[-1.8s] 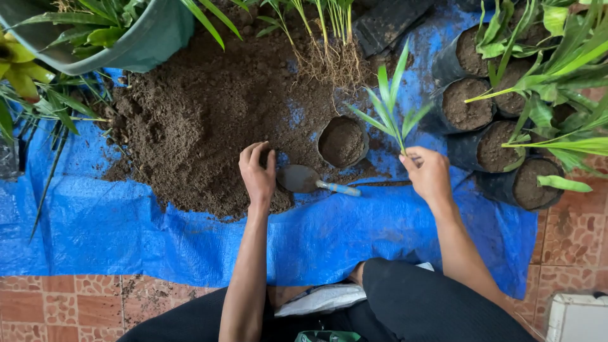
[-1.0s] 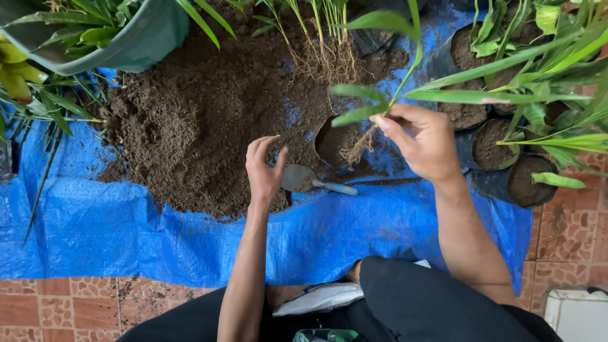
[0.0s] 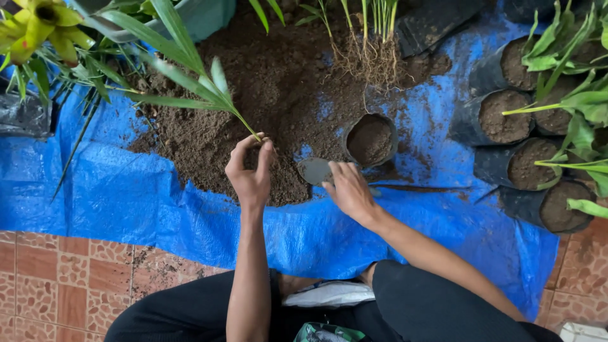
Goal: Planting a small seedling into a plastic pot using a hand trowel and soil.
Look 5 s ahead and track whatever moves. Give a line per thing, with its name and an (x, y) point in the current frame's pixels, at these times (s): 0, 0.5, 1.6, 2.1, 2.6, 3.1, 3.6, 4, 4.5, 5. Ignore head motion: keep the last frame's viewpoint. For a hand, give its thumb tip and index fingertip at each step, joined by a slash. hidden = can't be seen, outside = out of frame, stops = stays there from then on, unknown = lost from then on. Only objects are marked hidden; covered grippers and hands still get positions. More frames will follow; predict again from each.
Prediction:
small palm seedling: (226, 105) (230, 107) (226, 108) (278, 105) (302, 103) (306, 102) (311, 101) stops
hand trowel with blue handle: (326, 174) (336, 178) (367, 143) (426, 120) (402, 126) (415, 125) (420, 121) (406, 137) (407, 136) (410, 130)
left hand: (270, 143)/(264, 135) (273, 145)/(264, 133) (264, 140)/(260, 133) (302, 142)/(299, 135) (320, 141)/(320, 137) (337, 136)/(336, 134) (338, 133)/(338, 132) (340, 133)/(339, 132) (338, 133)/(337, 132) (345, 133)/(343, 130)
right hand: (324, 182)/(331, 164) (344, 189)/(354, 180) (376, 173)/(377, 159) (426, 163)/(424, 150) (398, 158)/(391, 152) (403, 151)/(397, 149) (412, 153)/(402, 150) (400, 168)/(392, 168) (398, 168)/(390, 167) (398, 161)/(394, 157)

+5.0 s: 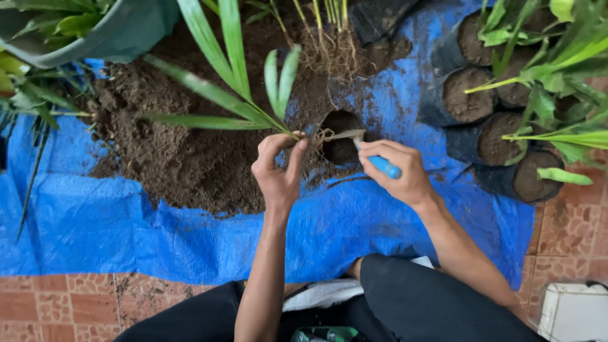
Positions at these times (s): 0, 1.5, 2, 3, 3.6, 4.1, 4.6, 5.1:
small palm seedling: (262, 114) (277, 109) (271, 108) (277, 109) (353, 113) (337, 108) (335, 108) (341, 113)
hand trowel with blue handle: (358, 141) (367, 134) (361, 133) (374, 134) (430, 133) (380, 144) (362, 134) (374, 141)
left hand: (303, 139)/(300, 137) (308, 128)/(306, 126) (307, 128)/(305, 126) (309, 132)/(309, 129) (342, 132)/(337, 125) (338, 132)/(333, 130) stops
right hand: (363, 159)/(358, 156) (369, 149)/(376, 137) (359, 130)/(359, 130) (383, 123)/(380, 126) (443, 128)/(449, 126) (377, 135)/(385, 134) (349, 125)/(359, 129) (369, 121)/(384, 137)

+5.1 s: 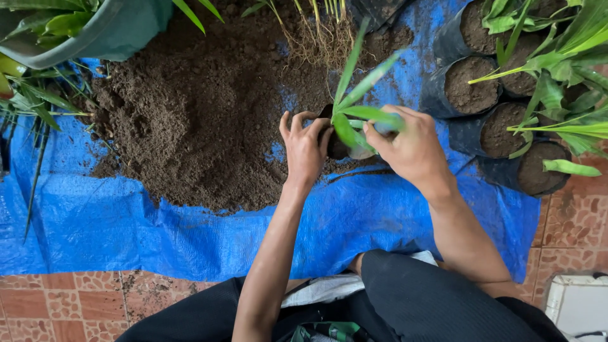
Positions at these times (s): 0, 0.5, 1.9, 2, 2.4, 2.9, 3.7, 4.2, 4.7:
small palm seedling: (337, 110) (335, 118) (337, 110) (332, 116) (336, 140) (341, 141) (347, 128) (345, 133) (347, 137)
hand trowel with blue handle: (369, 139) (374, 130) (377, 153) (383, 147) (382, 148) (390, 133) (360, 177) (343, 180) (284, 178)
left hand: (332, 128)/(329, 125) (328, 130)/(331, 125) (333, 129)/(331, 121) (330, 131)/(330, 124) (337, 138)/(336, 136) (336, 139)/(337, 136) (334, 137)/(333, 132) (334, 141)/(332, 136) (337, 142)/(334, 139)
right hand: (364, 118)/(380, 135) (370, 137)/(369, 132) (386, 170)/(378, 171) (393, 171)/(385, 169) (383, 152)/(382, 147) (390, 141)/(397, 139) (367, 177)/(373, 168) (352, 188)/(349, 178) (301, 191)/(304, 184)

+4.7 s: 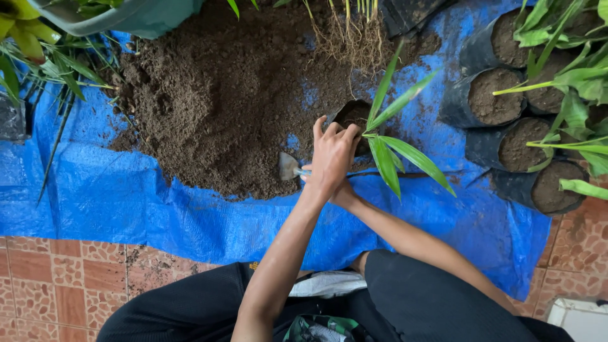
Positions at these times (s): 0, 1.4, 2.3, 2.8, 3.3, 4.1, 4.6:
small palm seedling: (371, 133) (358, 134) (359, 132) (357, 132) (364, 134) (360, 115) (359, 115)
hand trowel with blue handle: (299, 171) (419, 134) (403, 132) (407, 132) (411, 135) (411, 167) (377, 176)
right hand: (315, 185)/(319, 178) (433, 157)/(435, 141) (412, 152)/(407, 136) (413, 156)/(409, 139) (413, 159)/(415, 148) (422, 182)/(422, 171) (387, 186)/(386, 177)

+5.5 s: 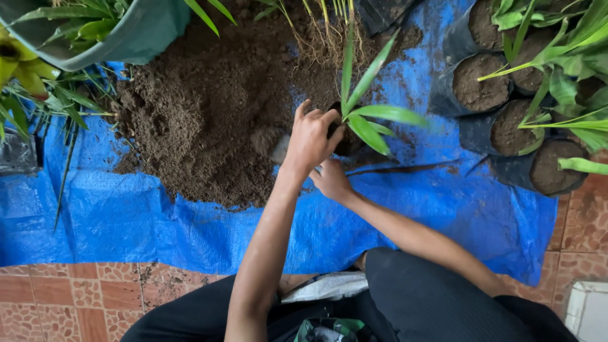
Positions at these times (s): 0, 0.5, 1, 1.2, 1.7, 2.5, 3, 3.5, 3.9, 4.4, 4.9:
hand trowel with blue handle: (284, 151) (364, 186) (390, 168) (385, 165) (380, 164) (394, 145) (385, 142) (370, 160) (373, 161) (363, 159) (385, 148)
right hand: (308, 170)/(307, 167) (381, 203)/(380, 187) (409, 183)/(404, 168) (402, 173)/(395, 163) (411, 160)/(403, 156) (402, 145)/(403, 139) (388, 150)/(385, 137) (371, 159)/(371, 153) (374, 164)/(376, 156) (365, 160)/(369, 154) (386, 153)/(389, 146)

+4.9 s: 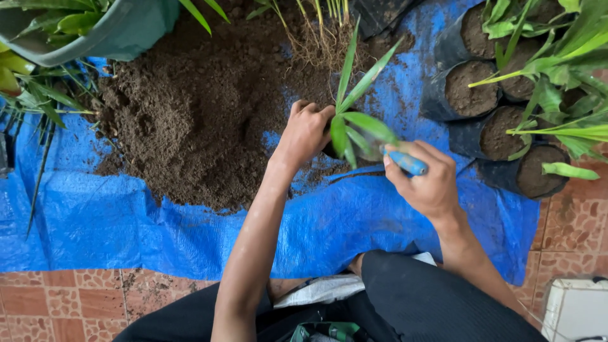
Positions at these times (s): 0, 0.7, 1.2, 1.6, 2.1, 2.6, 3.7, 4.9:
small palm seedling: (339, 113) (343, 128) (346, 137) (342, 137) (341, 137) (334, 138) (335, 129) (335, 132)
hand trowel with blue handle: (383, 150) (397, 141) (401, 108) (358, 92) (318, 83) (304, 80) (392, 133) (379, 137)
left hand: (331, 132)/(332, 117) (338, 138)/(336, 140) (334, 139)/(332, 136) (332, 139)/(329, 139) (335, 137)/(332, 137) (334, 137)/(331, 135) stops
right hand: (383, 156)/(387, 149) (399, 146)/(398, 140) (413, 120)/(412, 109) (371, 89)/(370, 83) (332, 81)/(328, 72) (318, 85)/(313, 74) (403, 157)/(402, 138) (384, 161)/(382, 152)

